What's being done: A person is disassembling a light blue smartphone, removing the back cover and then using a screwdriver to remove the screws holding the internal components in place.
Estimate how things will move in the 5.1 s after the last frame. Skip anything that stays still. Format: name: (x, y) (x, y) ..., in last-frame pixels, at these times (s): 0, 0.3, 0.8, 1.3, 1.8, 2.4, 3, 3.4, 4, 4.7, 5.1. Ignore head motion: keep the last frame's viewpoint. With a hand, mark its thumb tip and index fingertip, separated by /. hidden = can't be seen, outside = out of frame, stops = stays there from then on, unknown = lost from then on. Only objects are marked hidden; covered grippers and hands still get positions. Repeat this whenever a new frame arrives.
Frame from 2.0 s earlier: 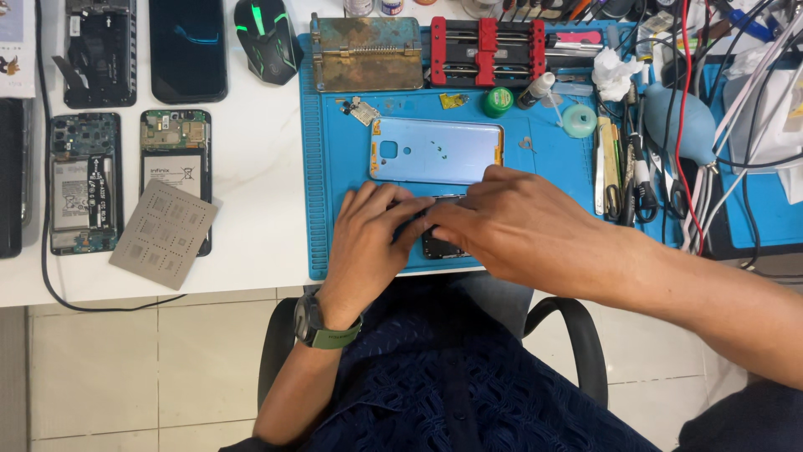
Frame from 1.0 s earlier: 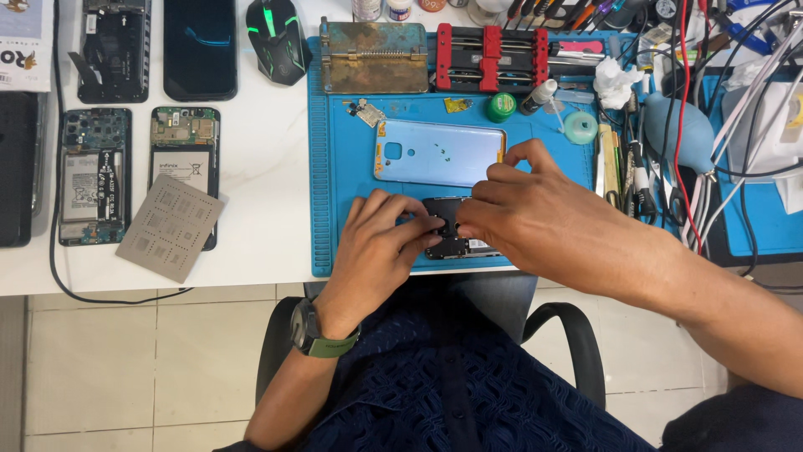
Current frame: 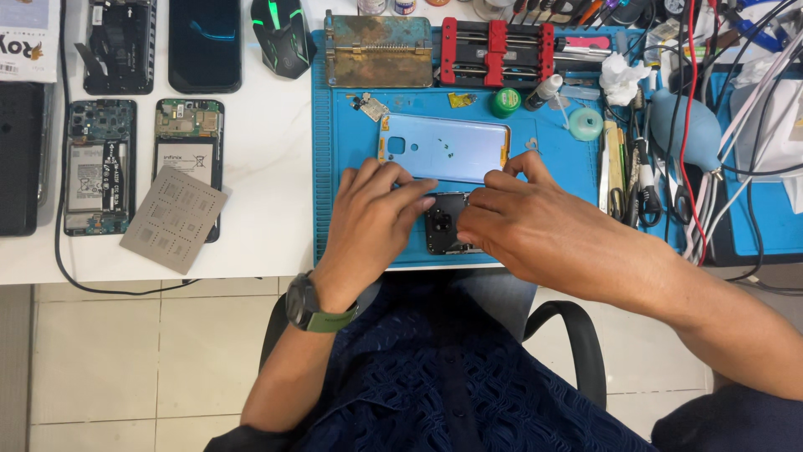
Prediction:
opened black smartphone body: (472, 226) (474, 225) (481, 220) (486, 213) (501, 224) (508, 224) (496, 218) (493, 215) (490, 216) stops
left hand: (430, 201)/(436, 183) (439, 252)/(440, 207) (441, 254)/(442, 209) (444, 253)/(445, 209) (441, 258)/(445, 216) (442, 257)/(448, 218) (444, 256)/(450, 218) (441, 254)/(449, 220) (442, 254)/(449, 219) (443, 252)/(441, 221) (446, 256)/(443, 228)
right hand: (462, 239)/(479, 235) (456, 244)/(480, 249) (468, 246)/(480, 249) (488, 249)/(479, 257) (469, 252)/(478, 255) (467, 247)/(471, 244) (465, 241)/(468, 238) (454, 232)/(465, 234) (455, 237)/(458, 234) (451, 250)/(443, 225) (456, 251)/(451, 226)

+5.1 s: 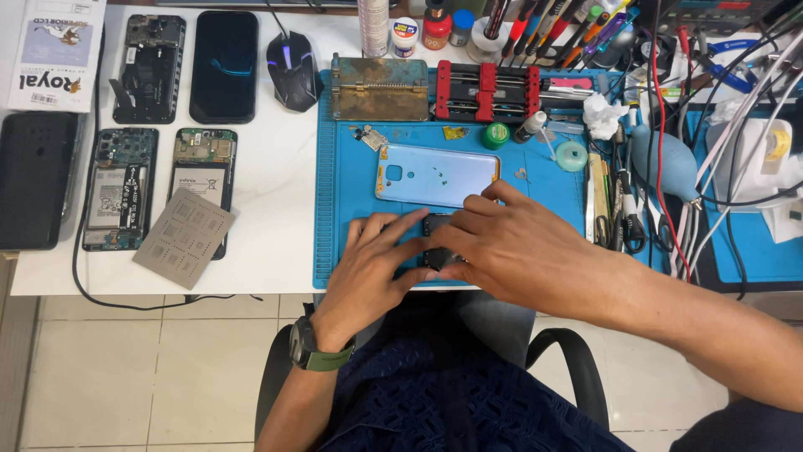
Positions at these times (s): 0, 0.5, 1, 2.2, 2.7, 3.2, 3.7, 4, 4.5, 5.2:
silver precision screwdriver with red cap: hidden (468, 211) (481, 200) hidden hidden hidden (481, 200) hidden hidden hidden
left hand: (437, 275)/(434, 249) (443, 223)/(440, 223) (417, 193)/(431, 175) (431, 271)/(419, 249) (430, 271)/(425, 238) (433, 246)/(428, 237) (431, 184)/(441, 171) (428, 257)/(434, 224) (429, 272)/(429, 239) (430, 271)/(428, 238)
right hand: (444, 270)/(440, 246) (481, 211)/(483, 213) (489, 201)/(482, 202) (427, 249)/(428, 243) (432, 248)/(442, 235) (458, 229)/(465, 233) (485, 199)/(481, 200) (461, 252)/(468, 250) (449, 247)/(462, 251) (446, 255)/(437, 253)

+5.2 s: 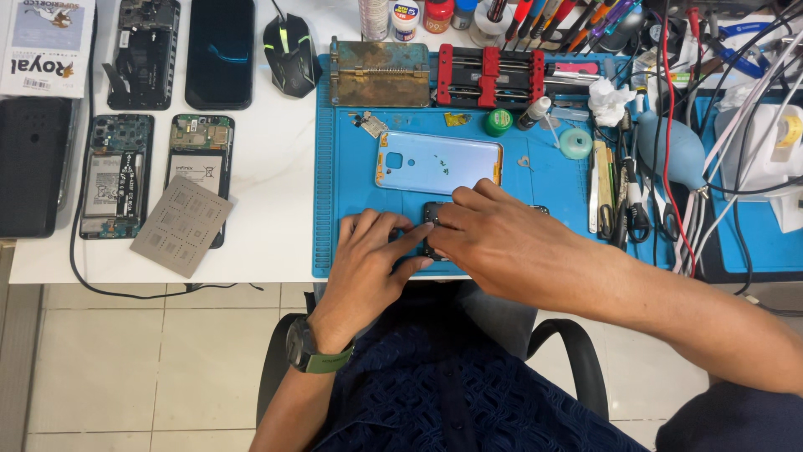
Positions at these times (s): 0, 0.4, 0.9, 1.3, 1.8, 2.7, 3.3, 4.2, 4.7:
silver precision screwdriver with red cap: hidden hidden hidden hidden hidden (513, 179) (525, 184) (543, 181) (586, 195)
grey metal reballing stencil: (181, 226) (181, 226) (181, 226) (181, 226) (181, 226) (181, 226) (189, 219) (275, 179) (271, 178)
left hand: (431, 260)/(430, 226) (431, 261)/(431, 224) (429, 260)/(426, 233) (430, 262)/(427, 232) (428, 259)/(430, 230) (431, 170)/(426, 168) (244, 226)/(173, 174) (313, 180)/(265, 157) (383, 217)/(366, 175)
right hand: (448, 244)/(439, 242) (471, 250)/(453, 255) (433, 259)/(409, 225) (438, 249)/(425, 235) (434, 254)/(422, 234) (527, 174)/(519, 172) (532, 182)/(524, 176) (557, 176)/(549, 173) (603, 200)/(598, 193)

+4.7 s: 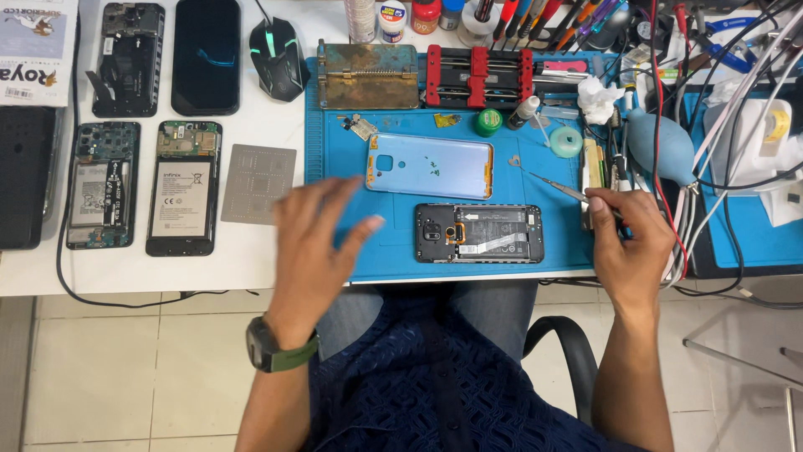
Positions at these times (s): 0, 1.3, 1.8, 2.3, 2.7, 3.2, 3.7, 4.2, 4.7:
left hand: (373, 221)/(356, 179) (441, 259)/(445, 222) (444, 264)/(446, 202) (443, 263)/(448, 198) (443, 266)/(448, 199) (439, 268)/(445, 201) (442, 264)/(446, 198) (443, 261)/(447, 194) (446, 260)/(455, 188)
right hand: (594, 199)/(588, 192) (475, 240)/(457, 235) (482, 210)/(463, 175) (495, 188)/(476, 175) (523, 175)/(501, 171) (469, 237)/(466, 213) (460, 242)/(455, 228) (473, 231)/(468, 223) (479, 241)/(461, 206)

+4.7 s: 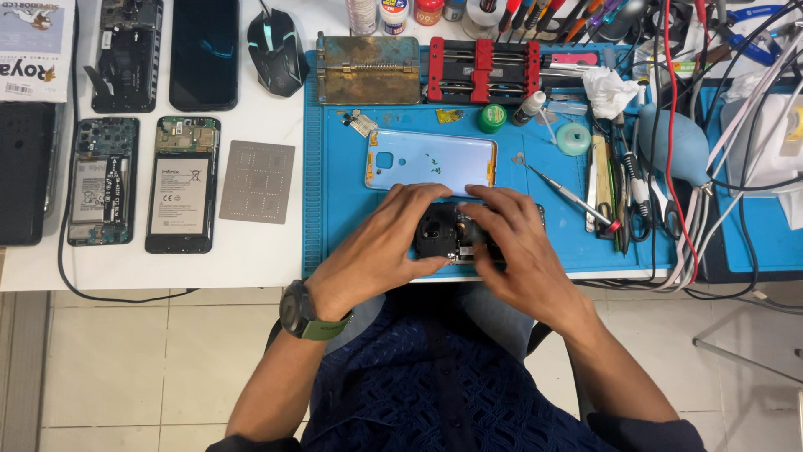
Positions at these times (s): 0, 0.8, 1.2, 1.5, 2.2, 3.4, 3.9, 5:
black plastic motherboard cover: (435, 231) (432, 232) (434, 223) (436, 218) (440, 202) (515, 146) (521, 147) (372, 144)
left hand: (444, 261)/(453, 186) (440, 263)/(444, 186) (416, 224)/(424, 179) (386, 206)/(402, 177) (403, 213)/(407, 203) (427, 225)/(432, 212) (425, 227)/(427, 212) (358, 154)/(351, 121)
right hand: (479, 241)/(460, 205) (446, 266)/(440, 222) (448, 244)/(440, 212) (452, 226)/(442, 206) (455, 201)/(442, 195) (540, 153)/(525, 151) (542, 154)/(537, 142) (432, 177)/(425, 177)

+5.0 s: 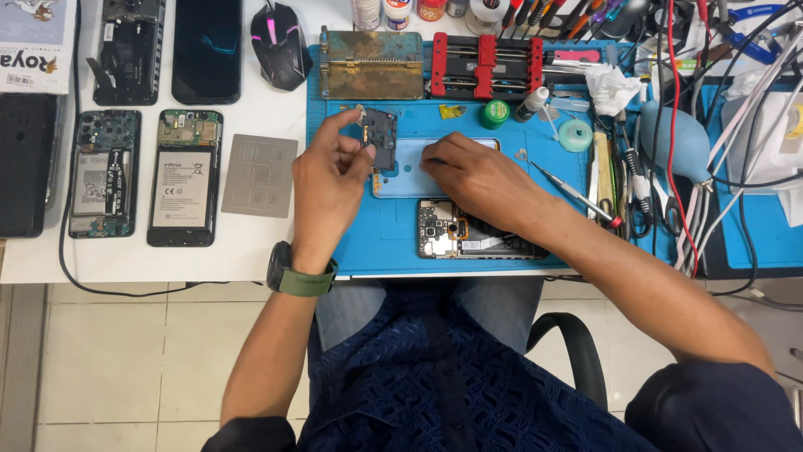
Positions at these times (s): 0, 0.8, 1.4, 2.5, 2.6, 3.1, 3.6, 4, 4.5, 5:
opened black smartphone body: (482, 231) (482, 231) (482, 231) (492, 177) (476, 171) (449, 205) (453, 211) (450, 214) (457, 216) (398, 211)
black plastic motherboard cover: (378, 138) (420, 167) (415, 147) stops
left hand: (364, 148)/(357, 115) (410, 176)/(404, 145) (400, 200)/(405, 142) (434, 202)/(426, 145) (462, 201)/(455, 145) (448, 194)/(437, 156) (449, 203)/(439, 168) (447, 202)/(439, 167) (452, 209)/(444, 175) (384, 195)/(393, 162)
right hand: (436, 172)/(430, 172) (454, 174)/(440, 161) (483, 153)/(471, 146) (487, 231)/(520, 154) (475, 228)/(513, 154) (480, 203)/(489, 178) (484, 208)/(493, 185) (482, 214)/(493, 189) (503, 198)/(514, 161) (563, 162)/(573, 142)

